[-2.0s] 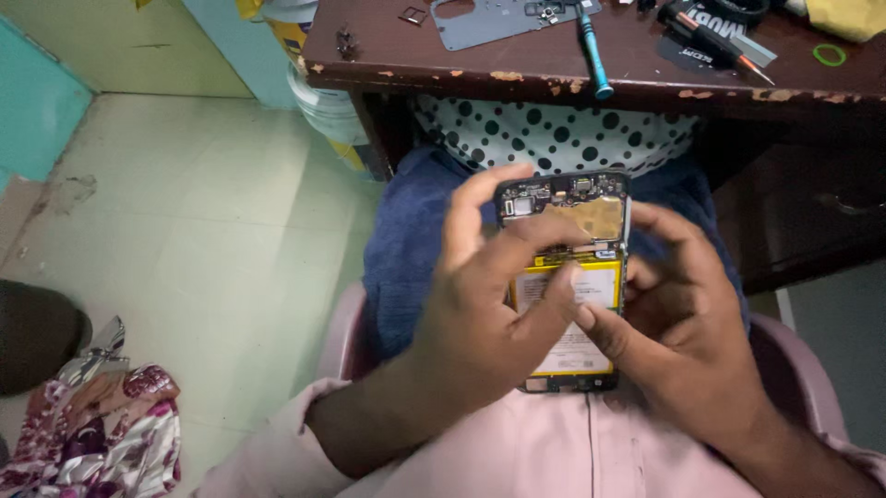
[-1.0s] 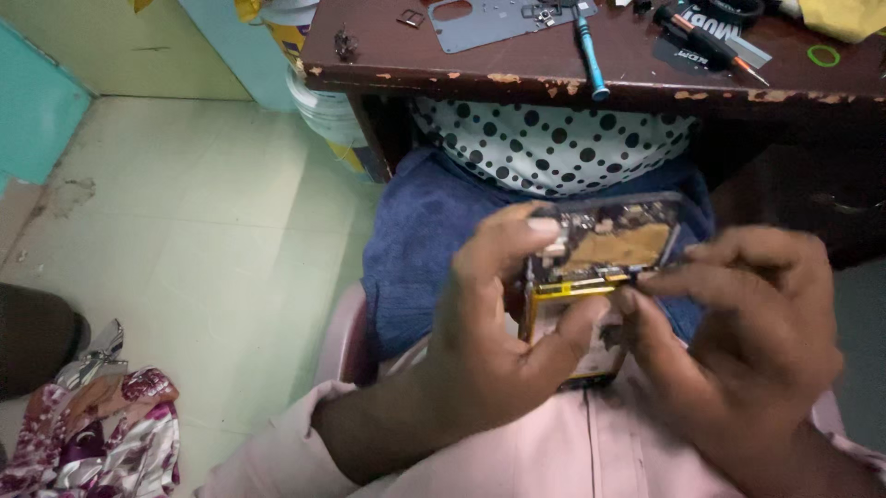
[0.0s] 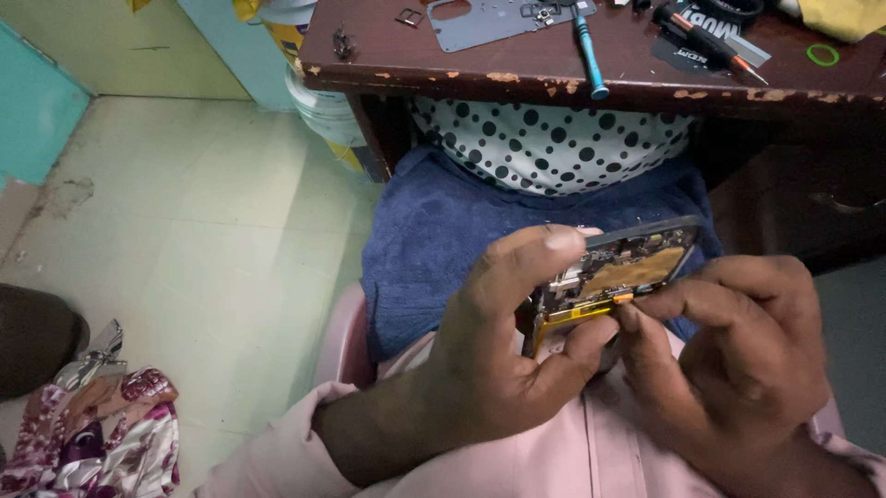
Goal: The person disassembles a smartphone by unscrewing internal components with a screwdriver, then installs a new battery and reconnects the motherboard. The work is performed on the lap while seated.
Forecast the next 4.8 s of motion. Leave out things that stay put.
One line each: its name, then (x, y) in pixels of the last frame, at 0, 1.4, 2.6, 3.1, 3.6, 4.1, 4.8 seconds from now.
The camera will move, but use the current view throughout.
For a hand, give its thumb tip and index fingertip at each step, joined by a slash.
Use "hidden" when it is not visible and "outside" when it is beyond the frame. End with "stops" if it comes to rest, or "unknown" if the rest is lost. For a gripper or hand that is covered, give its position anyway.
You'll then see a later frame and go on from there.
opened smartphone with exposed battery: (601, 302) (578, 291) (586, 286) (564, 286) (535, 283) stops
left hand: (604, 325)/(555, 244) (592, 342)/(534, 204) (588, 334)/(543, 198) (570, 290)/(515, 187) (539, 249)/(514, 183) (547, 248)/(525, 205) (545, 249)/(524, 211)
right hand: (626, 314)/(657, 300) (618, 305)/(621, 268) (614, 265)/(628, 235) (603, 275)/(595, 218) (563, 307)/(567, 204) stops

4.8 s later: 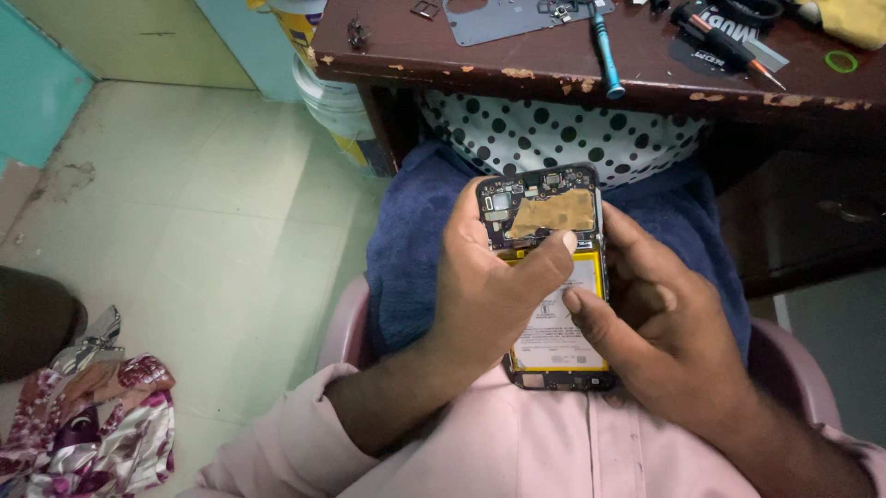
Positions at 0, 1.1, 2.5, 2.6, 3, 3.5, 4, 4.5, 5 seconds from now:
opened smartphone with exposed battery: (548, 278) (549, 283) (612, 287) (615, 289) (626, 258) (614, 259) (594, 264) (589, 268) (610, 291)
left hand: (564, 242)/(543, 204) (555, 242)/(568, 217) (569, 270)/(569, 237) (563, 274)/(560, 236) (561, 254)/(527, 195) (571, 268)/(573, 246) (568, 268)/(505, 182) (555, 242)/(550, 207) (567, 273)/(570, 250)
right hand: (574, 304)/(582, 201) (571, 300)/(579, 205) (671, 321)/(664, 276) (663, 319)/(655, 273) (678, 296)/(680, 256) (671, 304)/(672, 261) (655, 315)/(657, 270) (648, 319)/(653, 272) (666, 328)/(666, 277)

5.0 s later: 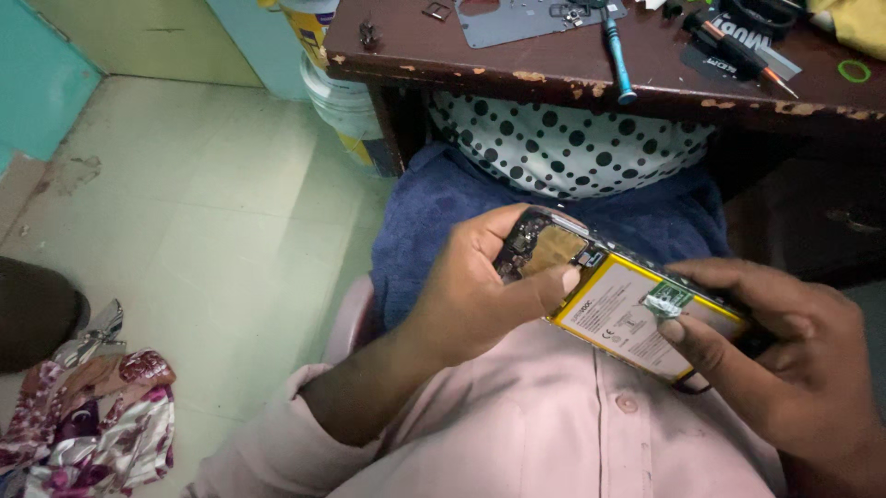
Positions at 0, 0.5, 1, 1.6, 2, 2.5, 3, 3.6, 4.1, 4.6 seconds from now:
opened smartphone with exposed battery: (616, 295) (612, 302) (624, 301) (629, 281) (625, 283) (621, 289) (614, 299) (605, 300) (604, 253) (580, 278)
left hand: (573, 276)/(577, 253) (563, 277)/(567, 244) (577, 270)/(580, 253) (566, 281)/(583, 234) (568, 278)/(582, 234) (565, 286)/(579, 245) (567, 272)/(576, 243) (561, 269)/(561, 257) (554, 246)/(567, 204) (603, 237)/(610, 213)
right hand: (672, 332)/(672, 281) (658, 336)/(654, 288) (673, 324)/(667, 280) (683, 301)/(680, 260) (679, 306)/(678, 262) (673, 317)/(670, 273) (666, 322)/(662, 278) (653, 332)/(648, 286) (654, 286)/(645, 252) (657, 266)/(626, 241)

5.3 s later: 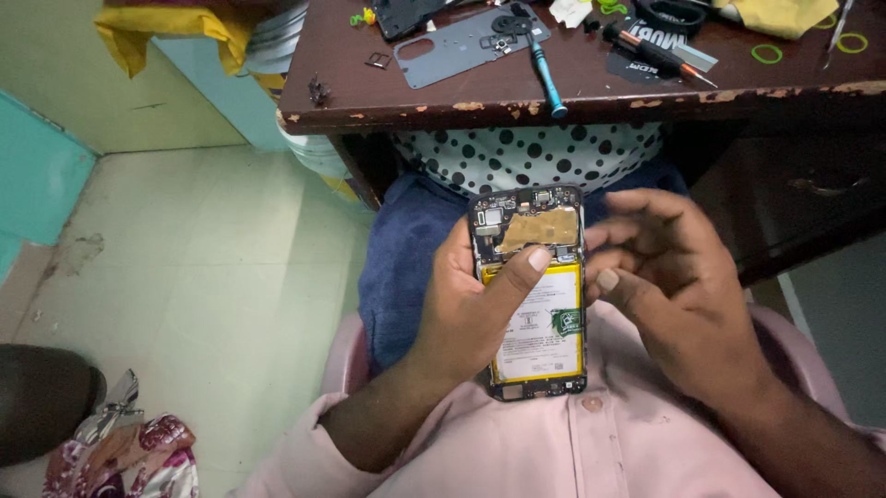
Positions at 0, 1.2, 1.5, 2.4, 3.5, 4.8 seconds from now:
opened smartphone with exposed battery: (533, 292) (537, 299) (541, 300) (550, 300) stops
left hand: (536, 255)/(540, 223) (547, 264)/(552, 233) (550, 267)/(556, 234) (560, 275)/(567, 244) (562, 278)/(574, 244) (560, 274)/(540, 198)
right hand: (608, 280)/(607, 222) (599, 275)/(584, 245) (602, 272)/(589, 248) (606, 280)/(610, 260) (619, 277)/(621, 259) (609, 256)/(613, 257)

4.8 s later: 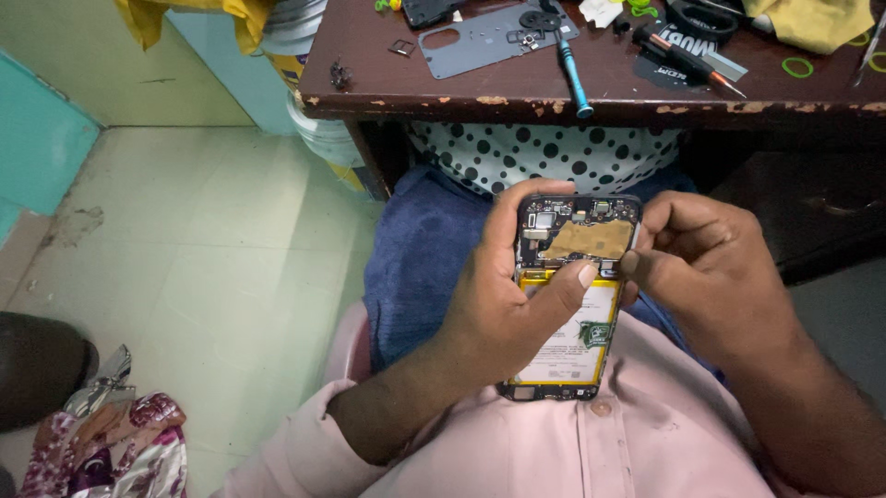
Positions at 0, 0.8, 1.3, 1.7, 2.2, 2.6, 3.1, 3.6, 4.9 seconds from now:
opened smartphone with exposed battery: (568, 296) (579, 300) (549, 290) (556, 295) (557, 297) (555, 300) (555, 302) (557, 302) (562, 306)
left hand: (587, 274)/(569, 196) (596, 282)/(584, 202) (566, 226)/(535, 185) (603, 206)/(592, 198) (601, 210)/(592, 205) (598, 216)/(590, 208) (604, 219)/(595, 212) (608, 216)/(597, 206) (612, 243)/(597, 225)
right hand: (629, 259)/(633, 261) (659, 227)/(652, 223) (609, 250)/(599, 212) (618, 274)/(612, 223) (631, 249)/(615, 228) (635, 217)/(624, 228) (621, 222)/(615, 231) (621, 220)/(618, 230) (630, 230)/(634, 235)

